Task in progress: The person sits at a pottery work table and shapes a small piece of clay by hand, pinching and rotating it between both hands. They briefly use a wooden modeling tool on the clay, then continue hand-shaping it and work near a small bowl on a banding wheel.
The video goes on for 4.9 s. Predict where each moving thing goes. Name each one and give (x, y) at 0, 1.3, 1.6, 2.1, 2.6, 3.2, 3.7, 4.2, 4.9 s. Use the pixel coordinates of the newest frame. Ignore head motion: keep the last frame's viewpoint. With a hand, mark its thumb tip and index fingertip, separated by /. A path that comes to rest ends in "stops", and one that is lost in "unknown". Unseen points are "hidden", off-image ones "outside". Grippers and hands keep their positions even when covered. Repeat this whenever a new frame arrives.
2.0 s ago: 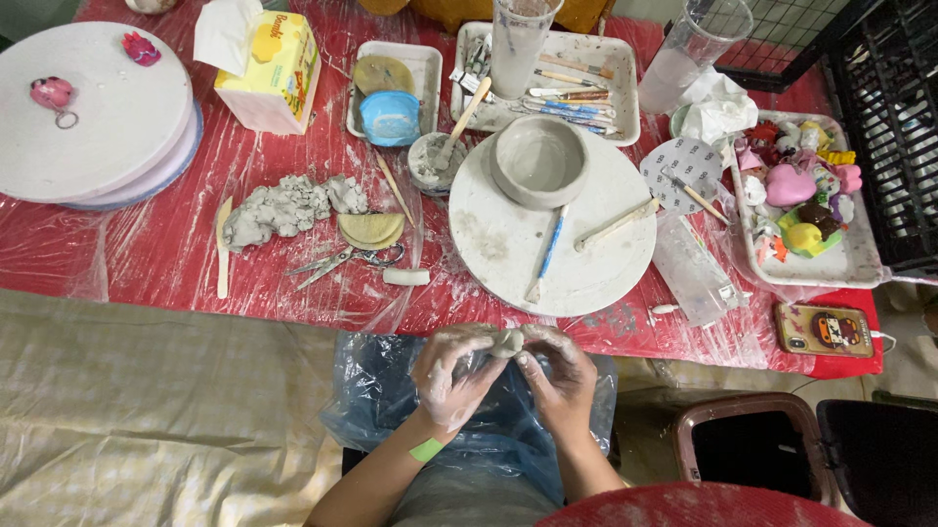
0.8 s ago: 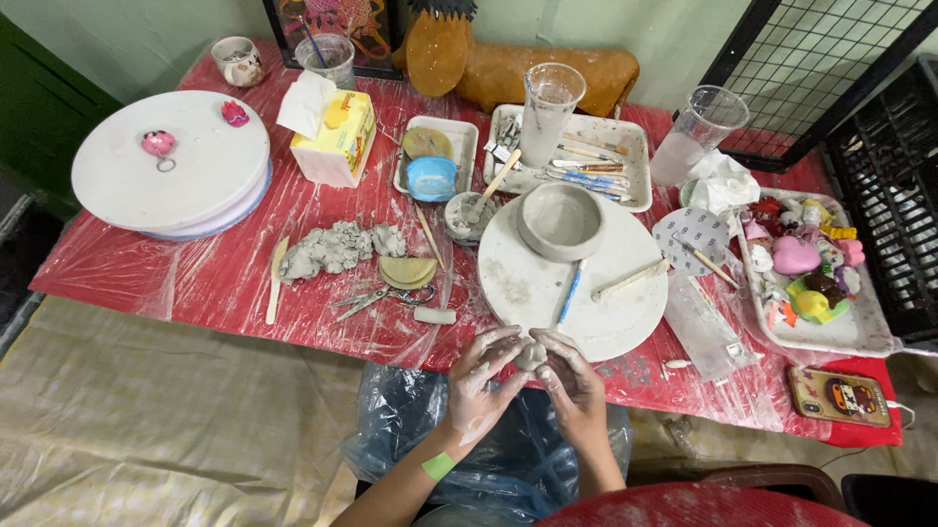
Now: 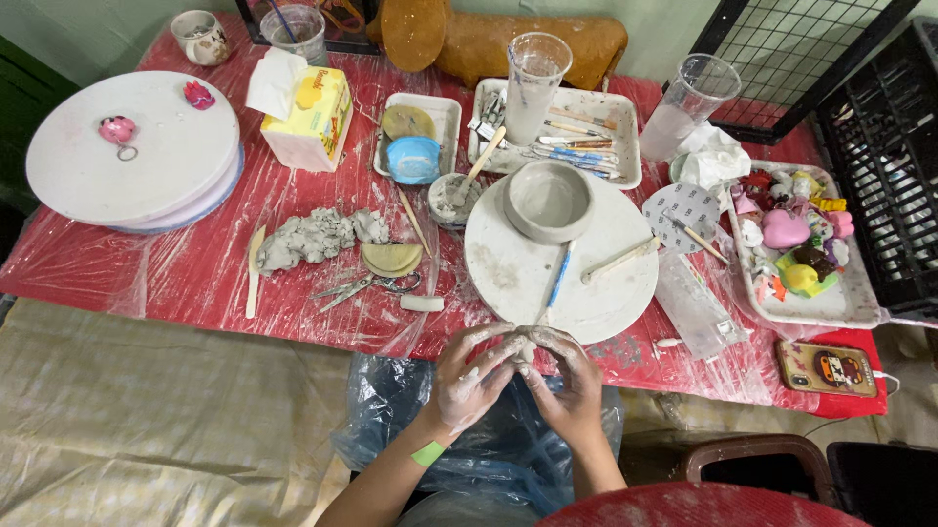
left hand: (516, 360)/(516, 336) (507, 357)/(504, 348) (508, 363)/(509, 345) (507, 361)/(501, 357) (502, 358)/(500, 363) (508, 356)/(504, 340) (515, 370)/(517, 350) (515, 369)/(522, 353) (514, 375)/(505, 382)
right hand: (524, 371)/(537, 336) (533, 352)/(530, 344) (524, 366)/(535, 341) (522, 372)/(533, 354) (543, 358)/(527, 348) (541, 359)/(541, 344) (532, 371)/(552, 356) (538, 370)/(542, 348) (530, 372)/(532, 353)

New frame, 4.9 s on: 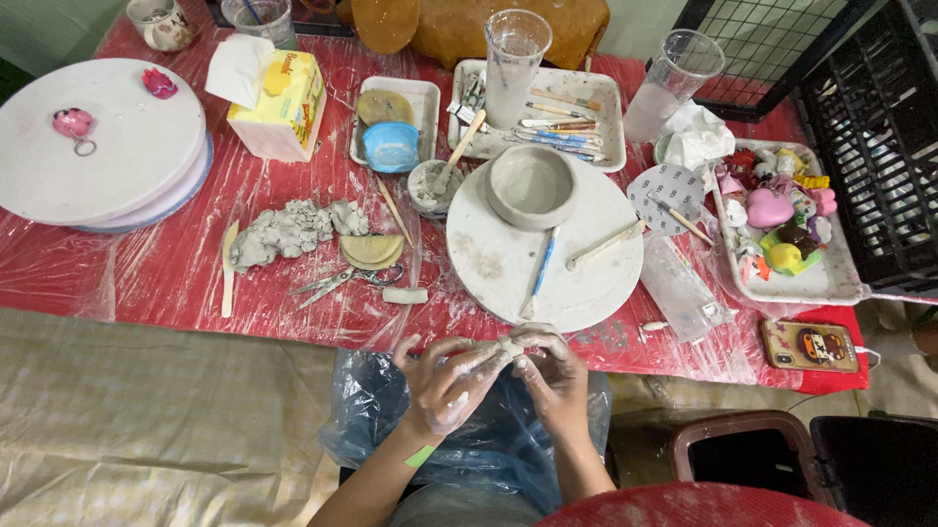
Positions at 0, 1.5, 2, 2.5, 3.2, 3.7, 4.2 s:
left hand: (502, 363)/(492, 371) (500, 361)/(483, 346) (500, 364)/(478, 350) (505, 370)/(488, 343) (496, 359)/(485, 344) (494, 360)/(486, 363) (498, 361)/(477, 357)
right hand: (518, 359)/(519, 341) (509, 368)/(525, 347) (502, 379)/(517, 353) (515, 369)/(519, 351) (531, 364)/(536, 344) (518, 372)/(506, 357) (488, 385)/(498, 344)

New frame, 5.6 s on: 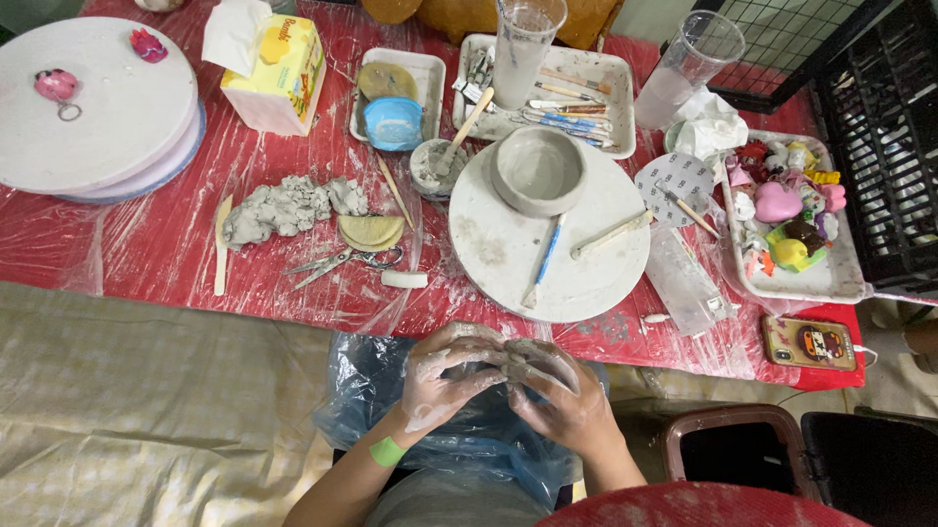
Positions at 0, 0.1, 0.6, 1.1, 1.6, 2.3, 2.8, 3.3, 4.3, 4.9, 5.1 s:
left hand: (500, 377)/(500, 354) (501, 379)/(502, 358) (504, 377)/(504, 357) (508, 381)/(507, 354) (514, 387)/(510, 367) (507, 393)/(502, 369) (511, 397)/(518, 337) (509, 383)/(514, 342) (512, 369)/(495, 360) (514, 365)/(484, 362) (504, 365)/(484, 366)
right hand: (510, 388)/(518, 367) (512, 392)/(517, 371) (511, 389)/(518, 367) (519, 388)/(545, 361) (527, 387)/(546, 347) (524, 390)/(539, 354) (530, 382)/(528, 364) (525, 381)/(536, 362) (518, 388)/(523, 355) (513, 377)/(519, 352) (511, 392)/(515, 355)

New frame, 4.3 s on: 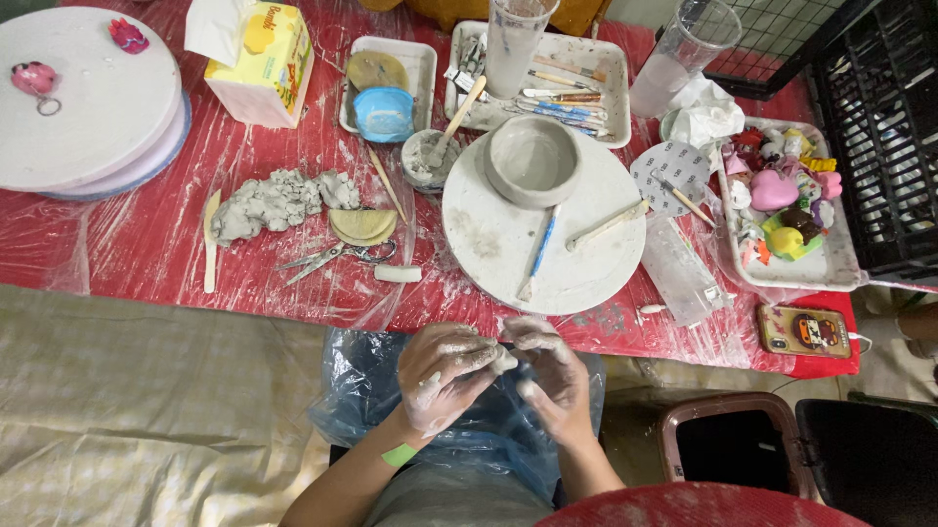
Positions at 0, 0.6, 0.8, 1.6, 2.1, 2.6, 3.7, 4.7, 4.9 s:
small gray clay piece: (500, 357) (499, 357) (492, 356) (487, 328) (511, 287) (515, 307) (522, 315) (521, 311) (518, 301)
left hand: (507, 362)/(490, 353) (510, 358)/(479, 355) (500, 358)/(480, 359) (487, 331)/(470, 318) (502, 304)/(508, 265) (500, 315)/(520, 291) (514, 332)/(507, 309) (499, 313)/(496, 280) (492, 312)/(491, 280)
right hand: (514, 381)/(518, 348) (509, 370)/(514, 345) (507, 385)/(510, 347) (548, 340)/(556, 293) (530, 311)/(537, 276) (514, 320)/(531, 294) (521, 320)/(540, 308) (522, 310)/(537, 312) (519, 309)/(535, 294)

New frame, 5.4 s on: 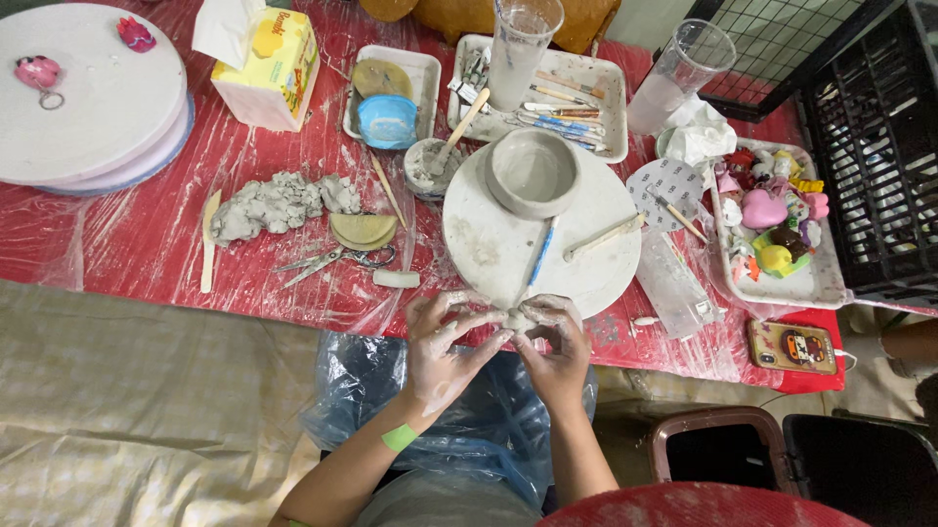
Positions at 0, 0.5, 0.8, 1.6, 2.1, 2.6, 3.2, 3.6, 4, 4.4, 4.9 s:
small gray clay piece: (516, 319) (513, 327) (518, 325) (512, 331) (513, 337) (506, 347) (504, 346) (503, 339) (513, 342) (488, 326) (501, 331)
left hand: (502, 335)/(499, 311) (503, 340)/(496, 316) (484, 335)/(480, 300) (507, 348)/(504, 315) (507, 348)/(498, 327) (505, 355)/(494, 336) (503, 352)/(497, 336) (493, 345)/(486, 324) (492, 357)/(500, 345) (499, 340)/(475, 306) (498, 350)/(498, 310)
right hand: (512, 333)/(528, 310) (509, 339)/(522, 315) (513, 338)/(531, 299) (515, 342)/(520, 307) (524, 347)/(533, 326) (518, 349)/(519, 339) (520, 350)/(518, 337) (521, 351)/(517, 328) (520, 341)/(510, 333) (526, 339)/(522, 319) (515, 343)/(527, 331)

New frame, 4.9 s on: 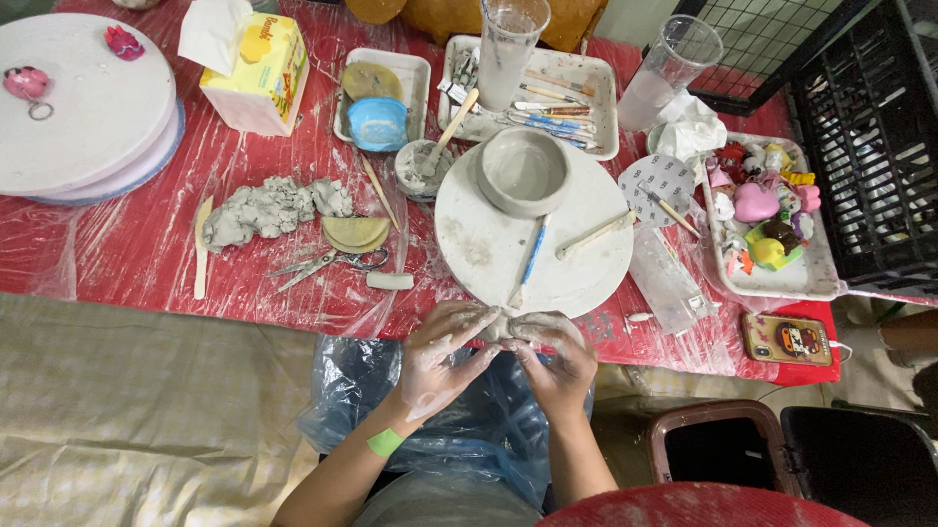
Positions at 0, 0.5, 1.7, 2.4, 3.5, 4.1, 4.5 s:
left hand: (495, 349)/(493, 309) (497, 351)/(495, 317) (493, 347)/(490, 311) (498, 362)/(494, 337) (484, 353)/(490, 316) (488, 321)/(499, 299) (493, 336)/(498, 308)
right hand: (511, 341)/(523, 329) (511, 351)/(519, 334) (513, 345)/(514, 322) (511, 360)/(506, 332) (510, 355)/(522, 313) (505, 336)/(534, 299) (504, 337)/(525, 308)

